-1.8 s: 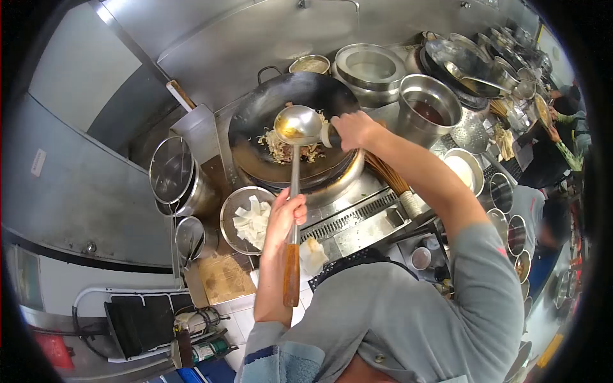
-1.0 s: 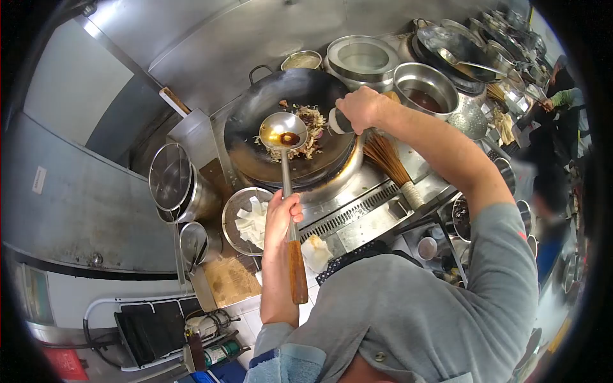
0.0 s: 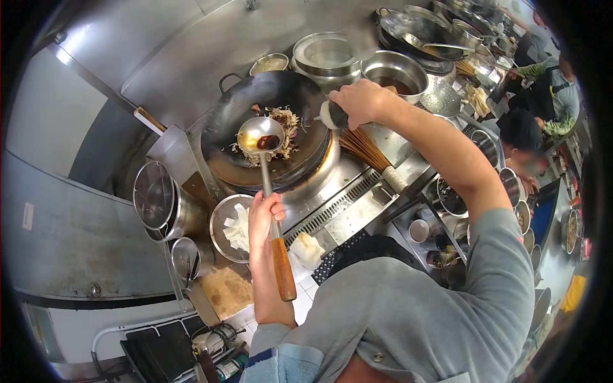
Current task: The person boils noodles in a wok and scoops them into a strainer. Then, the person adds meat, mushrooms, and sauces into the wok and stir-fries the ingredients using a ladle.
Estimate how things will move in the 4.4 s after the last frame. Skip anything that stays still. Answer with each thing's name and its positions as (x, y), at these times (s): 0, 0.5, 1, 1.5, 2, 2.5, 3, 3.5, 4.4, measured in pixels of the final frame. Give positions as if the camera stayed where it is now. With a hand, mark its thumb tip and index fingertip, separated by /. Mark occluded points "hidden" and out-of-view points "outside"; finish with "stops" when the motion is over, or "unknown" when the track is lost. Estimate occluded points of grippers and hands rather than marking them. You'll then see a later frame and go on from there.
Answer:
steel ladle with wooden handle: (267, 187) (253, 183) (247, 177) (285, 140) (263, 172) (272, 200) (277, 199) (265, 190) (255, 136)
squeeze bottle of dark sauce with yellowish cap: (341, 113) (434, 126) (536, 203) (514, 215) stops
squeeze bottle of brown sauce with white cap: hidden hidden (548, 263) (553, 268) (569, 250) (380, 118) (310, 122) (350, 115) (559, 271)
left hand: (276, 196)/(274, 197) (261, 191)/(256, 178) (255, 178)/(252, 174) (301, 177)/(302, 183) (272, 184)/(272, 190) (283, 210)/(279, 206) (286, 210)/(284, 203) (273, 198)/(272, 196) (270, 169)/(256, 167)
right hand: (356, 126)/(343, 102) (429, 127)/(427, 97) (528, 197)/(539, 192) (539, 258)/(548, 264) (559, 250)/(573, 248) (395, 140)/(387, 95) (326, 129)/(305, 112) (347, 122)/(343, 78) (549, 266)/(558, 270)

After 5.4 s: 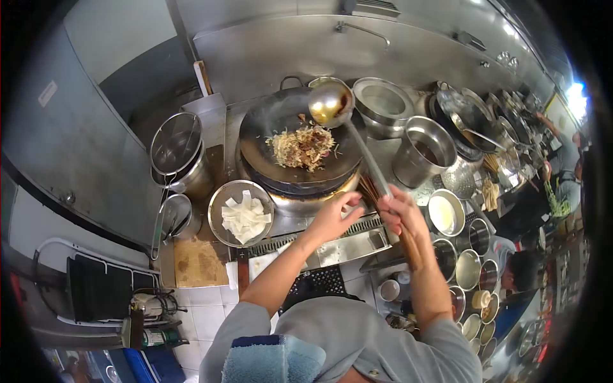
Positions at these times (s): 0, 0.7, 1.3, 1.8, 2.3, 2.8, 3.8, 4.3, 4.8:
steel ladle with wooden handle: (372, 168) (333, 168) (358, 197) (360, 183) (355, 173) (359, 185) (366, 62) (359, 63) (308, 104)
large black wok: (301, 137) (296, 138) (290, 148) (303, 148) (302, 158) (298, 161) (281, 138) stops
stir-fried meat and mushrooms: (302, 147) (285, 152) (291, 161) (299, 123) (296, 129) (291, 142) (279, 146) stops
left hand: (358, 209)/(358, 198) (320, 191)/(315, 196) (331, 204)/(324, 213) (338, 210)/(332, 216) (339, 224)/(334, 227) (333, 236)/(328, 239) (201, 239)/(193, 231) (178, 258)/(167, 249) (161, 267)/(157, 254)
right hand: (385, 200)/(377, 190) (341, 161)/(334, 165) (398, 231)/(383, 198) (373, 218)/(371, 183) (369, 211)/(365, 183) (376, 217)/(374, 186) (367, 61)/(369, 62) (362, 61)/(366, 62) (320, 107)/(324, 114)

